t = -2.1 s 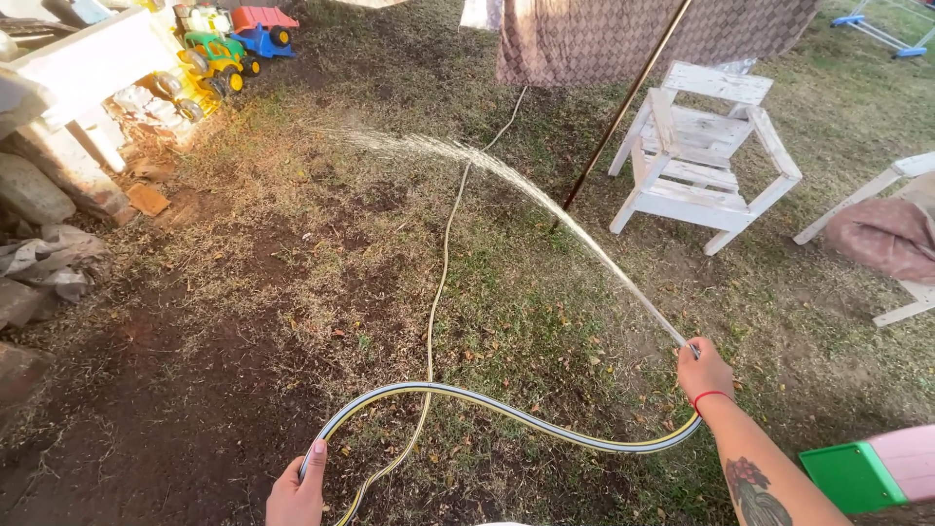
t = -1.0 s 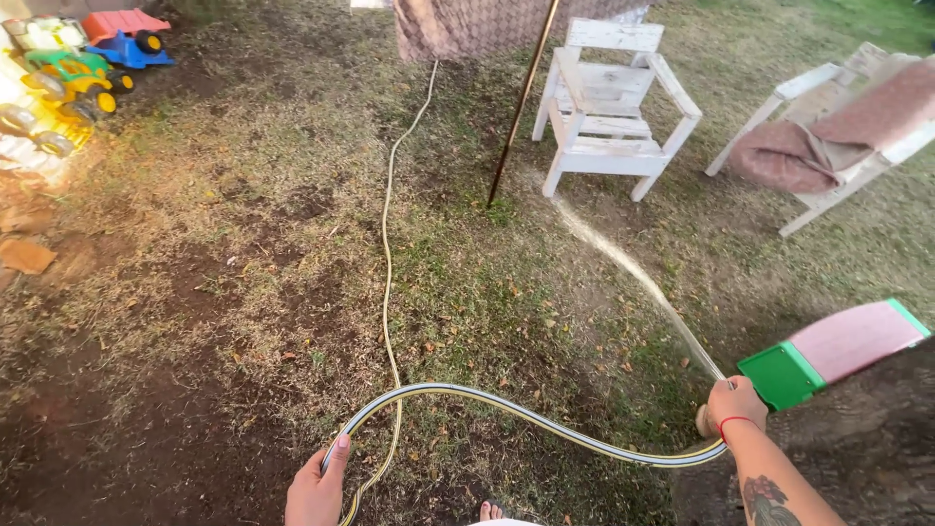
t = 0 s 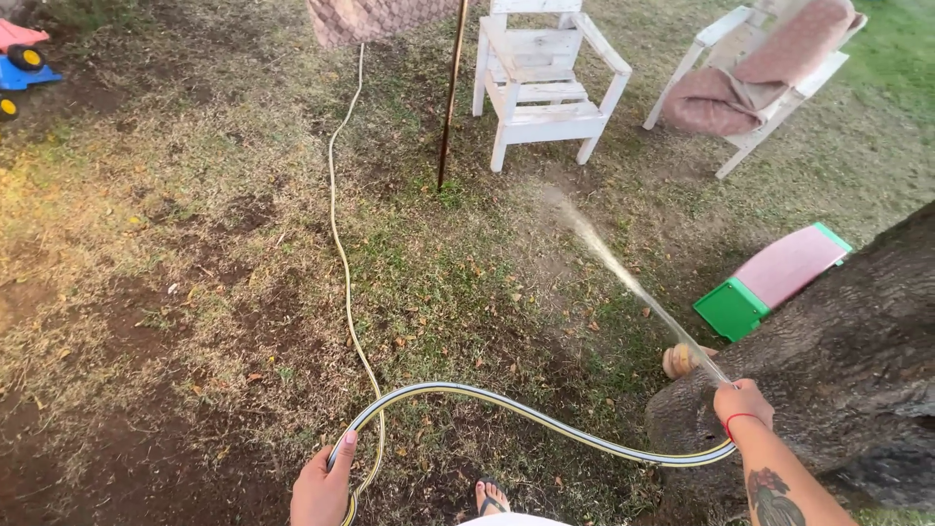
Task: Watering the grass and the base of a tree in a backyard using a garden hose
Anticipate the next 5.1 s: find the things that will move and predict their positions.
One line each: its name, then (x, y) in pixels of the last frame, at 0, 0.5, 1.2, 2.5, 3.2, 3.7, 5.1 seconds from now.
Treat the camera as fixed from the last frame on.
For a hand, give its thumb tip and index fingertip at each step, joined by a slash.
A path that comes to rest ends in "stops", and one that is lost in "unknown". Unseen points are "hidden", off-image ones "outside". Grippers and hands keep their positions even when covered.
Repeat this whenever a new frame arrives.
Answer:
striped garden hose: (514, 408) (520, 416) (508, 422) (475, 373) (408, 406) (452, 446) (455, 470)
left hand: (350, 429)/(339, 478) (354, 421)/(335, 466) (339, 417)/(324, 463) (328, 322)/(305, 361) (267, 334)/(242, 369) (326, 336)/(299, 369) (326, 365)/(294, 395)
right hand: (728, 383)/(726, 391) (740, 404)/(740, 405) (746, 453)/(754, 455) (664, 458)/(652, 463) (599, 503)/(595, 514) outside outside

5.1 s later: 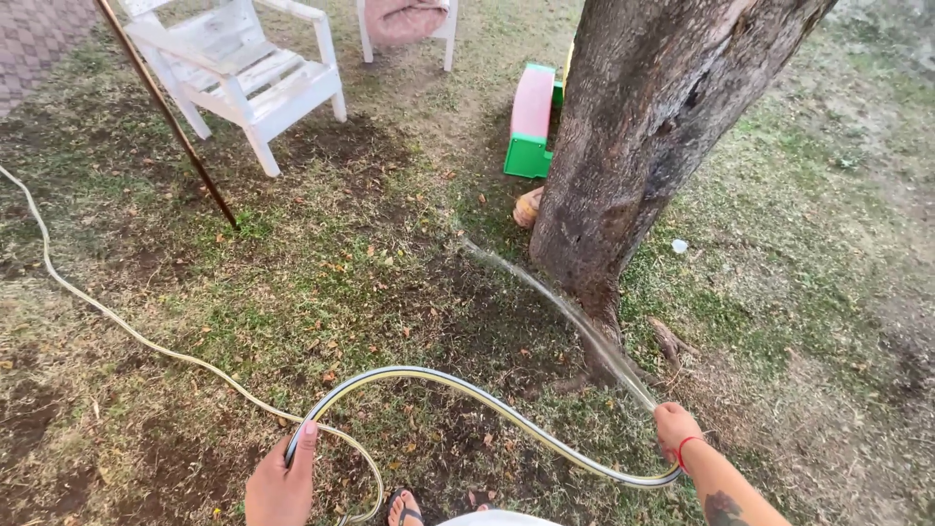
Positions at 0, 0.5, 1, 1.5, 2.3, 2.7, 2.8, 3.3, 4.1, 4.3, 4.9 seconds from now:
striped garden hose: (475, 393) (478, 382) (474, 374) (471, 371) (474, 372) (481, 376) (481, 378) (474, 391) (435, 396) (432, 399) (472, 442)
left hand: (312, 422)/(306, 474) (316, 411)/(313, 463) (307, 414)/(306, 463) (302, 417)/(302, 469) (311, 414)/(317, 459) (311, 412)/(308, 464) (309, 413)/(319, 458) (311, 402)/(297, 450) (272, 372)/(258, 415) (270, 372)/(255, 413) (318, 375)/(301, 411)
right hand: (661, 411)/(651, 420) (665, 388)/(657, 390) (663, 355)/(651, 352) (658, 329)/(649, 326) (676, 338)/(666, 339) (681, 349)/(671, 351) (684, 355)/(674, 356) (679, 388)/(672, 389) (640, 410)/(632, 411) (636, 416)/(629, 420) outside

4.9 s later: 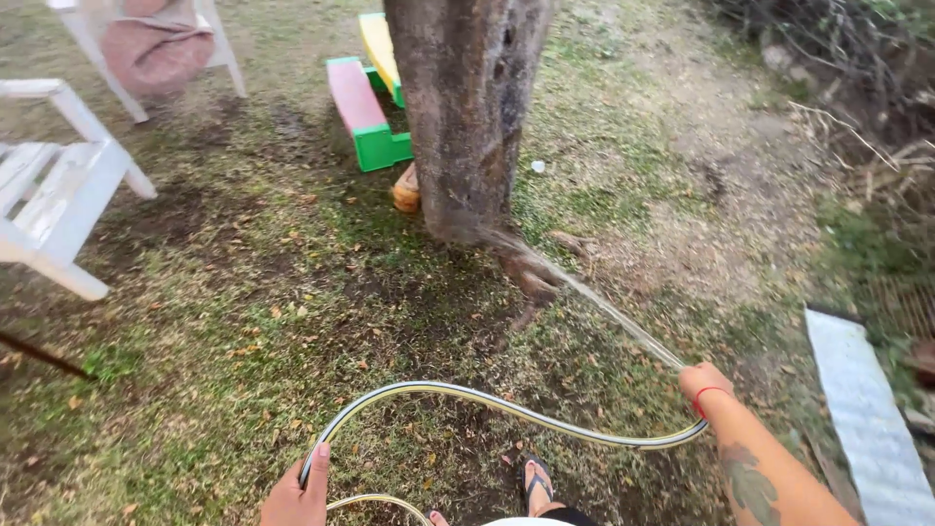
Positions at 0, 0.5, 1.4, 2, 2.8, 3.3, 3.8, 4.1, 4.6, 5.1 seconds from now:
striped garden hose: (497, 403) (560, 413) (600, 391) (574, 416) (611, 458) (617, 477) (641, 525) outside outside outside
left hand: (327, 443)/(331, 487) (402, 398)/(392, 440) (428, 337)/(412, 374) (411, 325)/(397, 352) (442, 341)/(417, 374) (448, 367)/(423, 395) (480, 381)/(450, 406) (492, 388)/(459, 411) (506, 395)/(470, 413) (519, 407)/(490, 429)
right hand: (689, 371)/(686, 381) (779, 443)/(781, 445) (801, 465)/(791, 481) outside outside outside outside outside outside outside

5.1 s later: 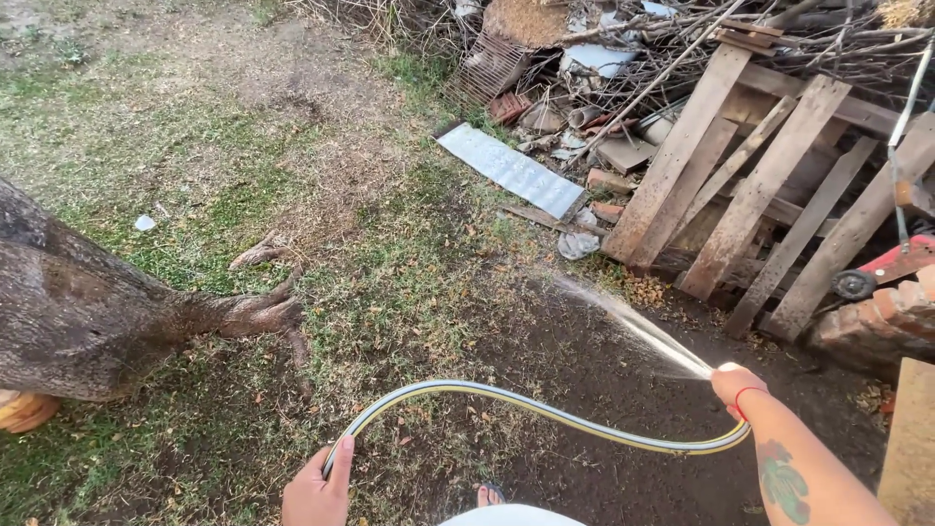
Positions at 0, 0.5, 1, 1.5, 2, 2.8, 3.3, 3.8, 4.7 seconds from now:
striped garden hose: (529, 405) (509, 389) (479, 384) (439, 393) (408, 401) (415, 382) (424, 382) (429, 381) (444, 378)
left hand: (350, 438)/(354, 478) (324, 441)/(324, 488) (295, 471)/(287, 490) outside outside outside outside outside (262, 513)/outside
right hand: (719, 374)/(724, 371) (695, 330)/(682, 340) (647, 287)/(640, 298) (565, 258)/(559, 257) (504, 233)/(503, 238) (532, 211)/(544, 241) (557, 227)/(556, 241) (573, 231)/(569, 241) (598, 238)/(589, 245)

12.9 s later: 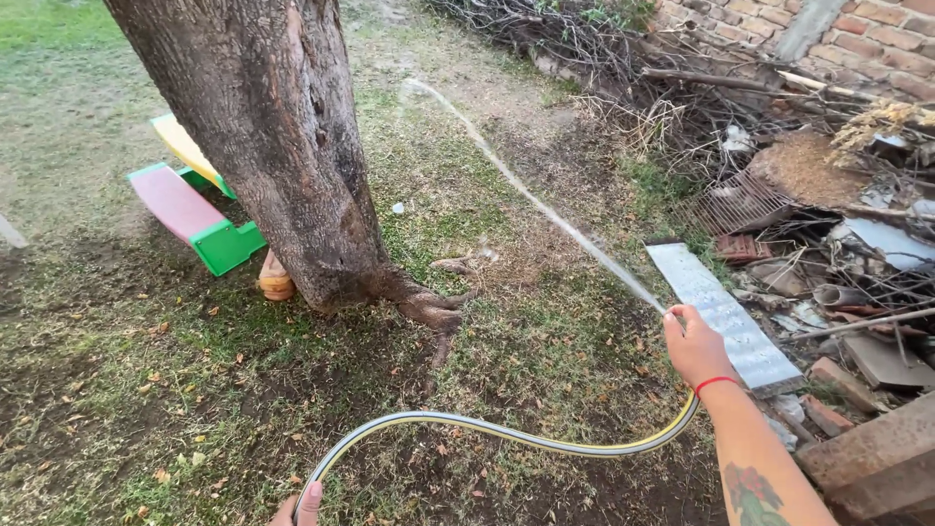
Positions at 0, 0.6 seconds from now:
right hand: (666, 318)/(665, 319) (694, 342)/(688, 344)

